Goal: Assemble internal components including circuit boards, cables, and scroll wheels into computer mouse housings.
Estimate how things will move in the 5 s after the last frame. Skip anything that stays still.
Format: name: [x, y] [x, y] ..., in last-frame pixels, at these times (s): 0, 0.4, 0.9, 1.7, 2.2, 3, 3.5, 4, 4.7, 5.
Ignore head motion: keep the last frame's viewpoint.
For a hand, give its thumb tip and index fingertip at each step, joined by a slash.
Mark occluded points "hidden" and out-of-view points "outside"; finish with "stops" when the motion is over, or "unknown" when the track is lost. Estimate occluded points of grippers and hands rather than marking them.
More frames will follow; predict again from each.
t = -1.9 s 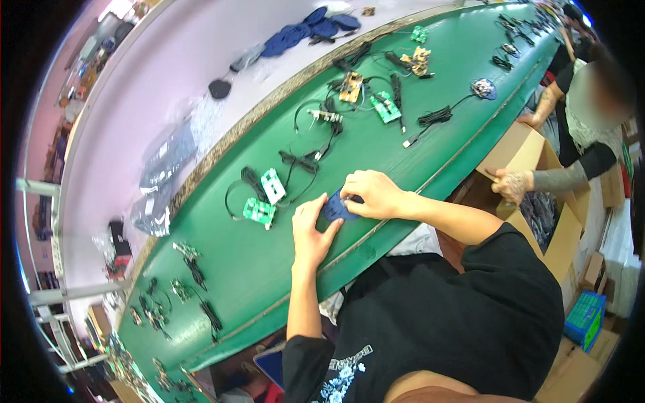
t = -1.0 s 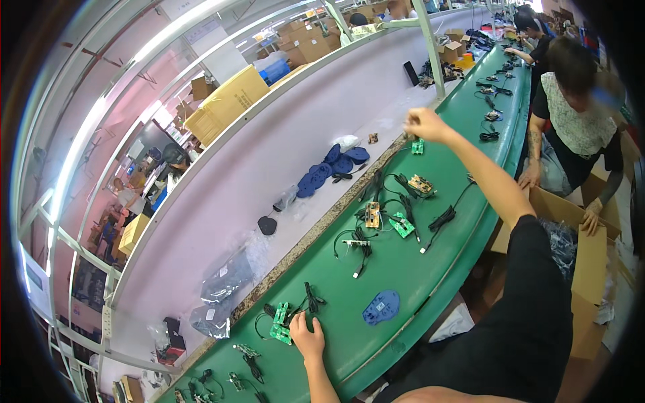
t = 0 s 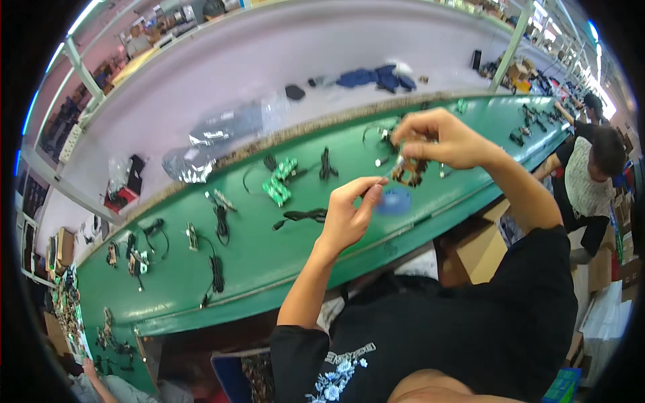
circuit board with USB cable: [409, 167] [418, 298] [404, 234] [381, 196] [384, 193] [383, 190] [368, 195] [379, 177] [376, 178] [366, 185]
left hand: [377, 191]/[383, 180] [387, 286]/[390, 285] [372, 221]/[371, 217] [360, 219]/[365, 211] [364, 214]/[368, 209] [369, 210]/[367, 205] [370, 212]/[374, 201] [373, 211]/[377, 201] stops
right hand: [404, 150]/[399, 144] [419, 300]/[410, 303] [395, 242]/[394, 228] [373, 199]/[374, 192] [375, 196]/[376, 190] [378, 193]/[380, 189] [374, 201]/[369, 191] [388, 178]/[391, 153] [394, 193]/[394, 182] [372, 196]/[367, 179]

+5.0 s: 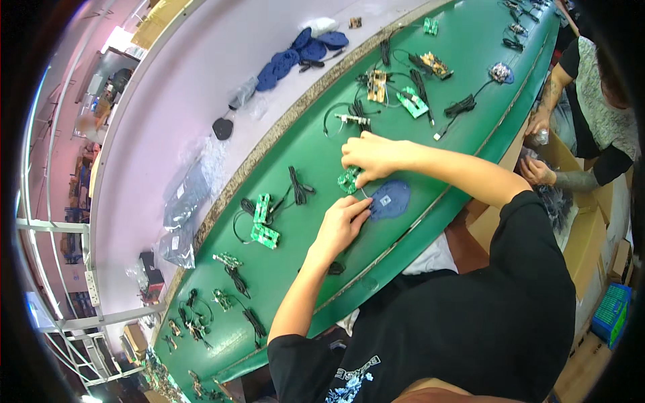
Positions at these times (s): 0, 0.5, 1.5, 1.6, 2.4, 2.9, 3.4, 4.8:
blue mouse base plate: [388, 199] [388, 199] [388, 199] [388, 199] [395, 199] [399, 203] [398, 201] [403, 198]
circuit board with USB cable: [350, 179] [362, 177] [378, 197] [379, 198] [387, 192] [390, 196] [389, 198] [393, 193]
left hand: [368, 213]/[370, 201] [367, 207]/[370, 193] [369, 211]/[373, 192] [369, 210]/[373, 192] [385, 214]/[375, 196] [386, 220]/[377, 200] [387, 218]/[373, 195] [392, 216]/[383, 202]
right hand: [362, 187]/[349, 168] [372, 184]/[369, 166] [393, 212]/[383, 201] [393, 212]/[384, 201] [406, 194]/[392, 179] [401, 199]/[395, 189] [408, 187]/[399, 171] [406, 188]/[402, 174]

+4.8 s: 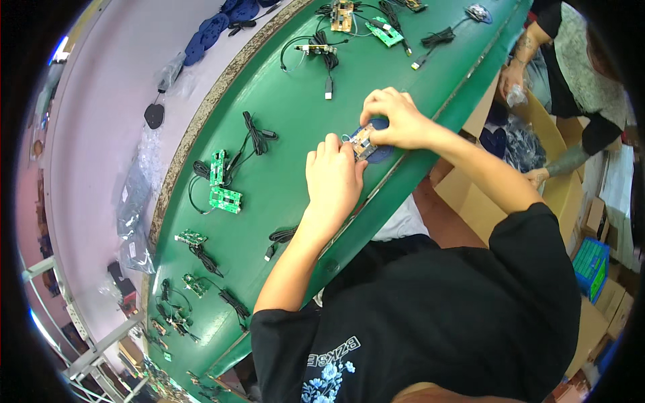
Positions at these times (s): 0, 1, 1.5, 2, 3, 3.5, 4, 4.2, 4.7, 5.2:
blue mouse base plate: [376, 146] [397, 66] stops
circuit board with USB cable: [364, 142] [391, 68] stops
blue mouse base plate: hidden hidden hidden [199, 33] [296, 240] [264, 229] [269, 229] [272, 227] [271, 219] [271, 219]
left hand: [362, 167]/[350, 152] [407, 201]/[414, 182] [252, 332]/[262, 375] [267, 247]/[243, 270] [309, 254]/[300, 231] [283, 231]/[276, 223] [271, 238]/[267, 230] [263, 235]/[260, 234] [239, 257]/[242, 259] [246, 238]/[248, 237]
right hand: [374, 135]/[368, 120] [416, 85]/[416, 79] [364, 111]/[357, 100] [209, 35]/[196, 32] [172, 161]/[174, 157] [282, 212]/[280, 207] [344, 45]/[351, 31] outside outside unknown

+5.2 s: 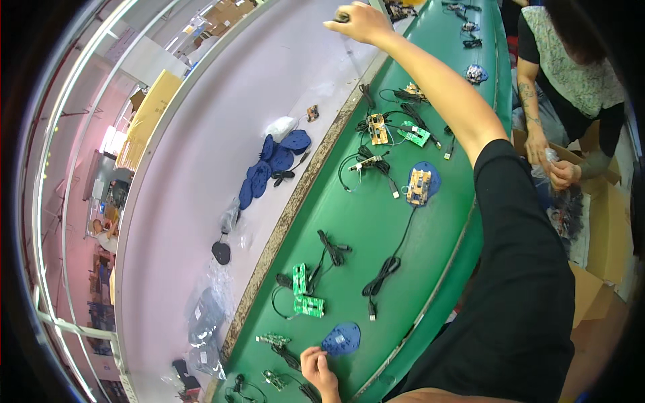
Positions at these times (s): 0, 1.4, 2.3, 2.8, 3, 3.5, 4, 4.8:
circuit board with USB cable: [343, 17] [409, 362] [345, 317] [336, 313] [334, 313] [333, 313] [333, 310] [336, 303]
left hand: [322, 354]/[324, 353] [386, 343]/[387, 335] [329, 327]/[327, 320] [335, 327]/[331, 321] [336, 328]/[332, 322] [338, 334]/[337, 327] [337, 327]/[333, 322] [340, 324]/[339, 316]
right hand: [328, 26]/[343, 21] [434, 333]/[405, 328] [354, 305]/[338, 307] [338, 316]/[332, 308] [333, 314]/[331, 307] [331, 318]/[329, 309] [332, 310]/[332, 303] [340, 306]/[340, 296]

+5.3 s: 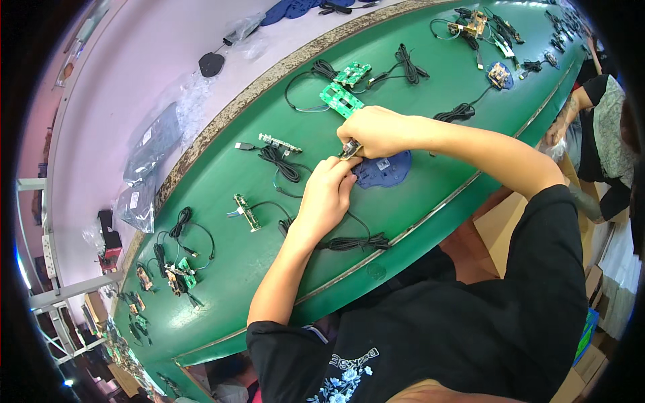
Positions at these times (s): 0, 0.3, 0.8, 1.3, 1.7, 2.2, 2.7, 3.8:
blue mouse base plate: [383, 168] [383, 168] [383, 168] [383, 168] [390, 170] [390, 166] [375, 180] [344, 176]
circuit board with USB cable: [351, 148] [359, 141] [377, 161] [371, 166] [378, 161] [377, 163] [363, 166] [332, 167]
left hand: [352, 178]/[358, 161] [355, 177]/[358, 158] [354, 177]/[362, 161] [352, 176]/[362, 154] [374, 179]/[364, 156] [371, 177]/[364, 155] [360, 188]/[349, 168] [333, 202]/[313, 175]
right hand: [357, 153]/[355, 144] [359, 154]/[349, 138] [396, 170]/[380, 158] [391, 175]/[377, 164] [396, 167]/[381, 149] [397, 160]/[390, 148] [377, 166]/[371, 158] [346, 165]/[336, 147]

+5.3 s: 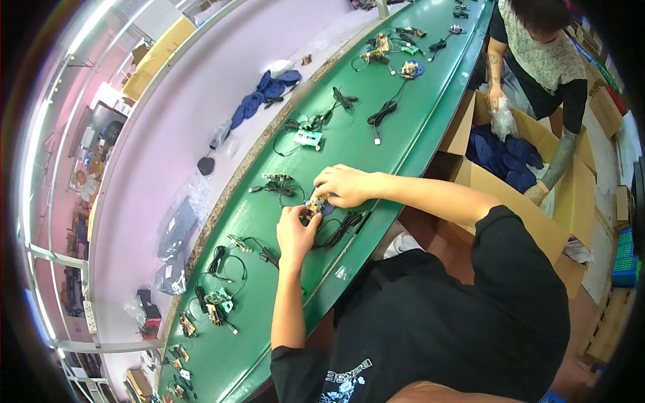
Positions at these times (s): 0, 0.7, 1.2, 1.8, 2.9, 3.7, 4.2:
blue mouse base plate: [322, 206] [358, 175] [332, 171] [360, 161] stops
circuit board with USB cable: [316, 204] [353, 173] [327, 167] [350, 161] stops
circuit board with USB cable: [374, 54] [374, 54] [374, 54] [378, 54] [266, 243] [186, 303] [226, 369]
blue mouse base plate: hidden hidden [269, 91] [269, 91] hidden [284, 91] [274, 74]
left hand: [320, 216]/[305, 209] [332, 225]/[322, 214] [335, 238]/[329, 226] [327, 252]/[326, 242] [287, 247]/[263, 218] [171, 344]/[179, 339] [198, 369]/[210, 381]
right hand: [331, 200]/[318, 198] [364, 189]/[346, 163] [336, 182]/[320, 159] [374, 65]/[375, 52] [281, 234]/[281, 221] [270, 104]/[277, 91] [269, 89]/[276, 75]

